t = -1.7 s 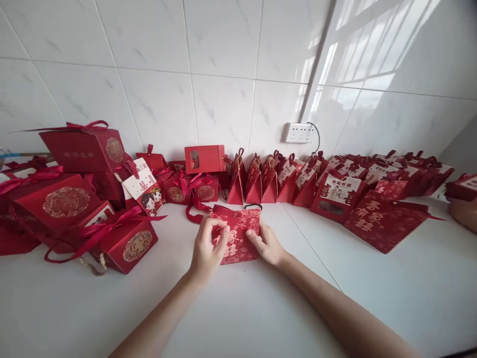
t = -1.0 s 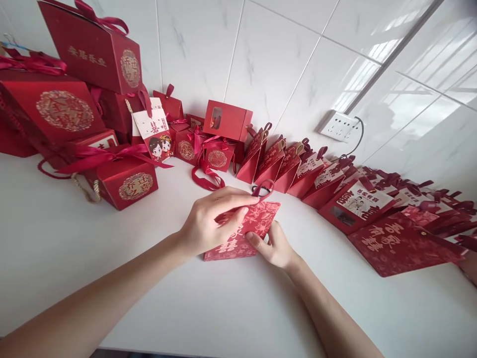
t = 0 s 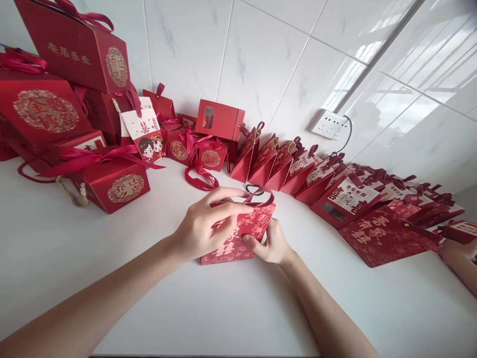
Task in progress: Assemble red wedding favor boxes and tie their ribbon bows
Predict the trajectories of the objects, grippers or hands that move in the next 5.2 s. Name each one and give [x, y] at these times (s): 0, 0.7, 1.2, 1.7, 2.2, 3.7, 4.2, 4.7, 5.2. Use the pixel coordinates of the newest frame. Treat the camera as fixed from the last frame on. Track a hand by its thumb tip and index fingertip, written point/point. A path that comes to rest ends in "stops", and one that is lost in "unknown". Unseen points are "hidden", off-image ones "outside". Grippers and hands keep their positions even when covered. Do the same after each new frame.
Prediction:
red floral favor bag with ribbon loop: [237, 234] [241, 241] [240, 241] [243, 250] [247, 247] [245, 248] stops
left hand: [231, 210]/[253, 213] [249, 219]/[262, 222] [250, 221]/[264, 223] [250, 225]/[262, 230] [244, 226]/[270, 230] [249, 221]/[270, 219] [249, 222]/[271, 221] [251, 223]/[269, 220] [250, 223]/[272, 222]
right hand: [244, 235]/[249, 230] [261, 226]/[259, 228] [263, 225]/[258, 227] [261, 229]/[269, 232] [264, 230]/[269, 229] [267, 225]/[264, 228] [265, 227]/[265, 229] stops

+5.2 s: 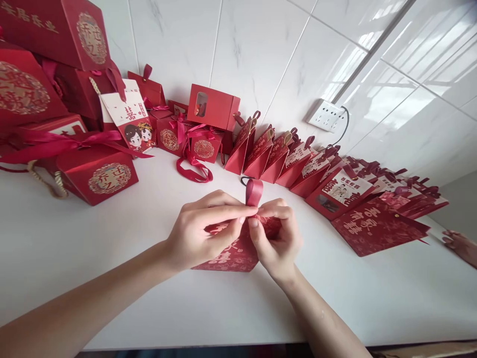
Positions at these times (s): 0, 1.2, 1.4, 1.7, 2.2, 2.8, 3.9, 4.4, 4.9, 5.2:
left hand: [242, 214]/[264, 213] [243, 219]/[245, 195] [244, 218]/[244, 194] [244, 217]/[245, 207] stops

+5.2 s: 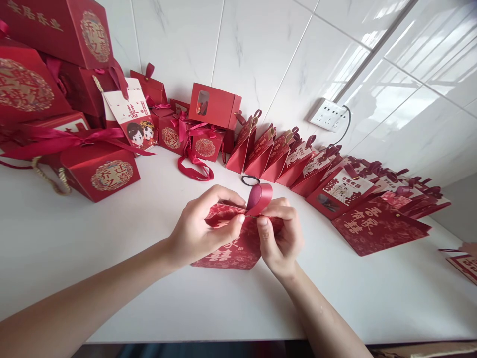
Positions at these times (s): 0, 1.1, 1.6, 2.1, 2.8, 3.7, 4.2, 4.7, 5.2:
left hand: [243, 215]/[244, 207] [246, 213]/[243, 208] [245, 215]/[243, 207] [243, 215]/[248, 214] [247, 220]/[259, 219] [248, 217]/[259, 214] [246, 213]/[260, 215] [244, 216]/[249, 190] [247, 220]/[249, 199]
right hand: [262, 217]/[259, 219] [250, 222]/[261, 222] [248, 222]/[260, 220] [256, 216]/[260, 222] [253, 222]/[261, 221] [258, 219]/[259, 220] stops

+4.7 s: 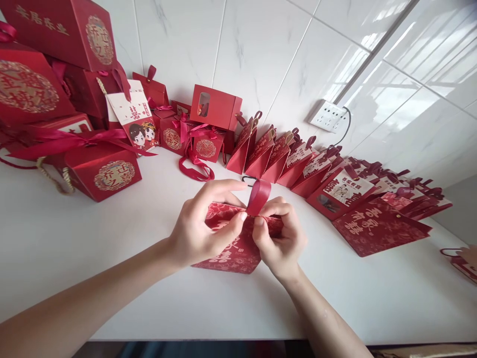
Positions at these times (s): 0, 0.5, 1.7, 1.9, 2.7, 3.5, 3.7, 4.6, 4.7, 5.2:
red floral favor bag with ribbon loop: [235, 240] [235, 240] [236, 241] [235, 241] [235, 241] [235, 242] [236, 241] [232, 218] [230, 218] [230, 226]
left hand: [244, 216]/[250, 189] [247, 220]/[250, 199] [244, 217]/[246, 208] [244, 216]/[246, 208] [244, 216]/[245, 209] [247, 220]/[246, 215] [245, 214]/[248, 214] [227, 181]/[222, 174] [229, 190]/[220, 170] [228, 192]/[235, 168]
right hand: [257, 216]/[260, 223] [256, 217]/[255, 220] [257, 219]/[255, 222] [260, 218]/[255, 221] [260, 218]/[254, 222] [258, 220]/[256, 222] [259, 219]/[255, 221] [254, 201]/[247, 193] [252, 203]/[250, 186] [251, 207]/[250, 182]

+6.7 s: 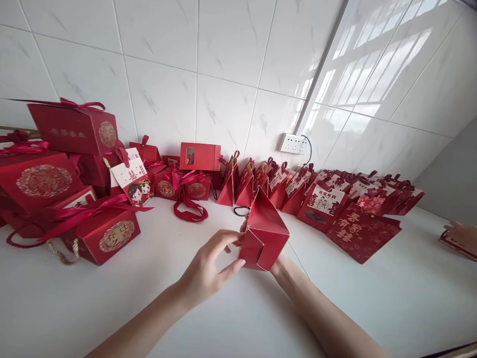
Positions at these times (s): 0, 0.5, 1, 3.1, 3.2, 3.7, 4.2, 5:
red floral favor bag with ribbon loop: [263, 232] [271, 238] [261, 231] [255, 236] [239, 221] [240, 219] [236, 221] [240, 232]
left hand: [240, 260]/[247, 241] [249, 274]/[268, 255] [240, 255]/[245, 225] [244, 260]/[248, 243] [236, 247]/[240, 232] [248, 267]/[243, 237] [243, 260]/[243, 239] [214, 226]/[227, 230]
right hand: [253, 224]/[254, 232] [249, 224]/[234, 225] unknown

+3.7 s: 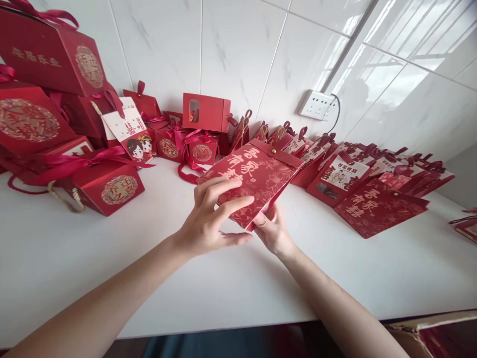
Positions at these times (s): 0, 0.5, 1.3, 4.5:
red floral favor bag with ribbon loop: [250, 182] [245, 183] [246, 196] hidden
left hand: [253, 230]/[252, 200] [249, 224]/[252, 203] [218, 188]/[232, 194] outside
right hand: [251, 212]/[248, 193] [250, 211]/[241, 192] [273, 185]/[271, 193] [309, 294]/[298, 284]

